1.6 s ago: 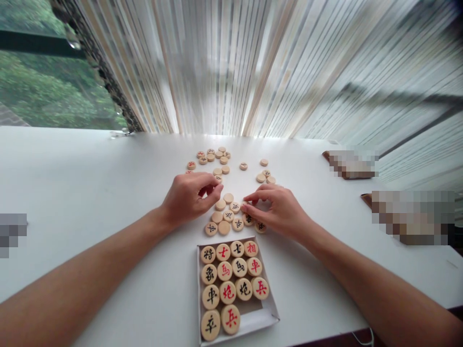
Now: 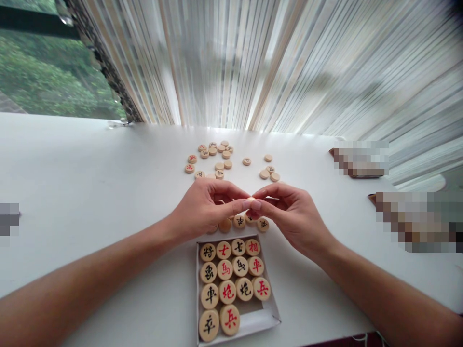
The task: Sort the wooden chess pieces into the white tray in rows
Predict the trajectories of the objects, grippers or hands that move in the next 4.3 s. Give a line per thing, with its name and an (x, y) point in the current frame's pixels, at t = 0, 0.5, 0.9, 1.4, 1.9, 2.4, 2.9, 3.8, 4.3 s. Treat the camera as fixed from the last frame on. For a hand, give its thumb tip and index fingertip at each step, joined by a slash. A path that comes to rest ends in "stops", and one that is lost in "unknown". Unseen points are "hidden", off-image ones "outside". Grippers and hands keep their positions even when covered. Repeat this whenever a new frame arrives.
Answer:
left hand: (258, 208)/(258, 206) (254, 200)/(253, 190) (257, 210)/(259, 197) (257, 218)/(261, 206) (254, 214)/(259, 200) (257, 223)/(261, 209) (254, 219)/(256, 203) (253, 214)/(251, 197) (254, 216)/(252, 196)
right hand: (249, 209)/(253, 200) (252, 202)/(251, 192) (249, 212)/(250, 195) (251, 205)/(249, 202) (248, 221)/(250, 199) (250, 211)/(252, 206) (249, 219)/(248, 198) (251, 215)/(249, 195) (250, 213)/(248, 195)

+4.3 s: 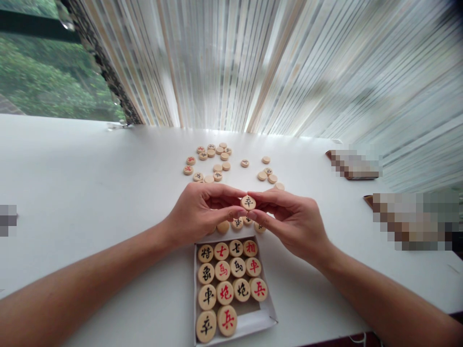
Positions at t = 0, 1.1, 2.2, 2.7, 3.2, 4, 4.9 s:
round wooden chess piece with black character: (248, 202) (252, 212) (248, 211) (247, 210) (248, 210) (253, 223) (253, 317)
left hand: (251, 218)/(250, 198) (254, 224)/(258, 209) (252, 216)/(257, 209) (251, 214)/(255, 206) (250, 221)/(257, 207) (244, 225)/(251, 230) (219, 195)/(232, 198)
right hand: (247, 215)/(245, 197) (239, 225)/(248, 223) (244, 225)/(242, 217) (249, 213)/(240, 213) (246, 223)/(241, 210) (248, 234)/(243, 224) (255, 332)/(250, 325)

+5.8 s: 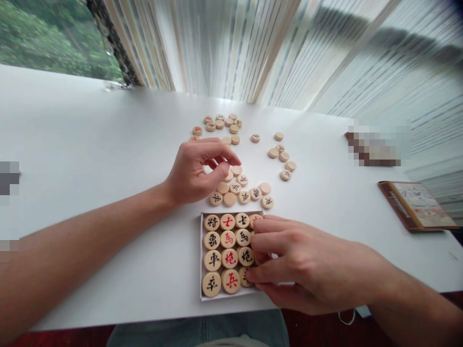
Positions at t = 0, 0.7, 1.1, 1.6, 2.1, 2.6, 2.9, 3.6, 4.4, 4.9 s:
round wooden chess piece with black character: (267, 201) (267, 201) (267, 201) (267, 201) (267, 200) (270, 207) (270, 212) (256, 184) stops
left hand: (228, 166)/(240, 169) (227, 165)/(240, 170) (226, 164)/(239, 168) (217, 150)/(227, 151) (219, 152)/(227, 153) (218, 153)/(228, 155) (217, 155)/(228, 159) (221, 160)/(232, 166) (218, 159)/(222, 161) (197, 144)/(197, 147)
right hand: (256, 287)/(261, 292) (256, 281)/(261, 288) (260, 252)/(258, 264) (264, 175)/(258, 174) (269, 202)/(270, 200) (267, 213)/(270, 209) (267, 217)/(273, 215) (255, 190)/(253, 180) (259, 190)/(257, 183) (257, 188)/(255, 179)

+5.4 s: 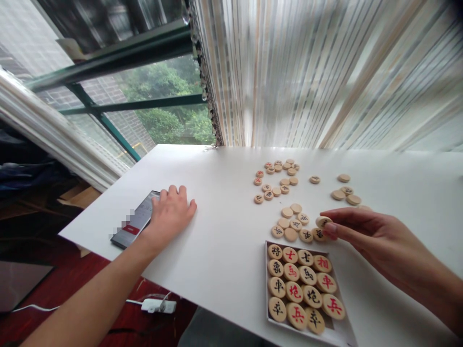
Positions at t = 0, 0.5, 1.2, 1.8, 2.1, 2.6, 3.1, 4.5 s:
round wooden chess piece with black character: (324, 223) (325, 222) (330, 209) (325, 217) (328, 219) (328, 218) (331, 218) (332, 218)
left hand: (192, 201)/(185, 198) (195, 200)/(188, 197) (314, 125)/(314, 131) (325, 215)/(324, 218) (328, 221)/(333, 219) (331, 216)/(340, 209) (340, 227)/(341, 214) (340, 222)/(344, 208)
right hand: (324, 228)/(320, 217) (325, 227)/(320, 216) (336, 211)/(328, 202) (332, 216)/(329, 211) (333, 219)/(334, 215) (335, 219)/(331, 209) (330, 232)/(333, 213) (336, 222)/(336, 211)

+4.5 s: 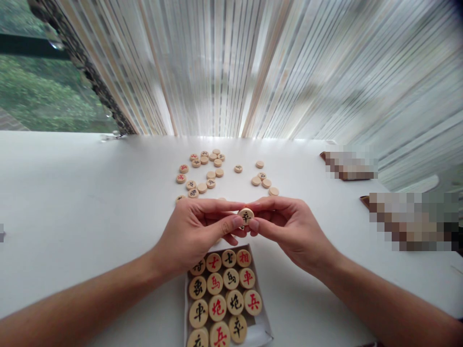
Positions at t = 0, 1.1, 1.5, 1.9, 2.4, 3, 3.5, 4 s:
round wooden chess piece with black character: (246, 216) (246, 215) (244, 213) (245, 212) (245, 212) (252, 228) (251, 226) (254, 232)
left hand: (250, 222)/(253, 204) (251, 228)/(252, 207) (247, 222)/(243, 198) (249, 222)/(250, 206) (247, 221)/(251, 209) (251, 236)/(256, 222) (250, 237)/(254, 221) (250, 241)/(256, 228)
right hand: (247, 223)/(246, 210) (246, 223)/(246, 206) (245, 226)/(244, 203) (243, 229)/(243, 206) (241, 226)/(242, 224) (241, 253)/(249, 236) (251, 221)/(254, 244) (240, 249)/(257, 250)

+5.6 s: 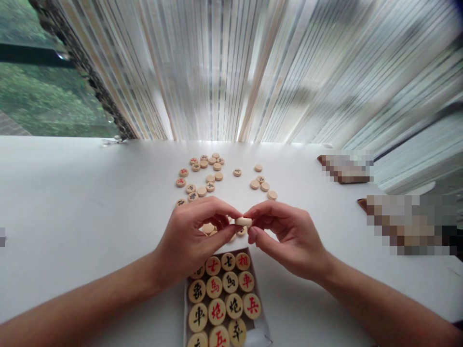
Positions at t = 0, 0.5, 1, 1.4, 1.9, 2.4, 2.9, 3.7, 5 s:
round wooden chess piece with black character: (244, 222) (245, 231) (247, 257) (249, 334) (244, 336) (245, 334) (244, 334) stops
left hand: (241, 226)/(244, 221) (236, 229)/(245, 235) (206, 204)/(220, 212) (206, 205)/(219, 213) (206, 207)/(219, 215) (206, 207)/(221, 215) (206, 207)/(220, 215) (207, 207)/(221, 216) (202, 200)/(214, 204)
right hand: (241, 235)/(243, 223) (240, 246)/(236, 227) (246, 270)/(247, 255) outside/(249, 334) outside/(246, 341) (249, 346)/(258, 346) (246, 344)/outside (248, 340)/outside (254, 203)/(253, 209)

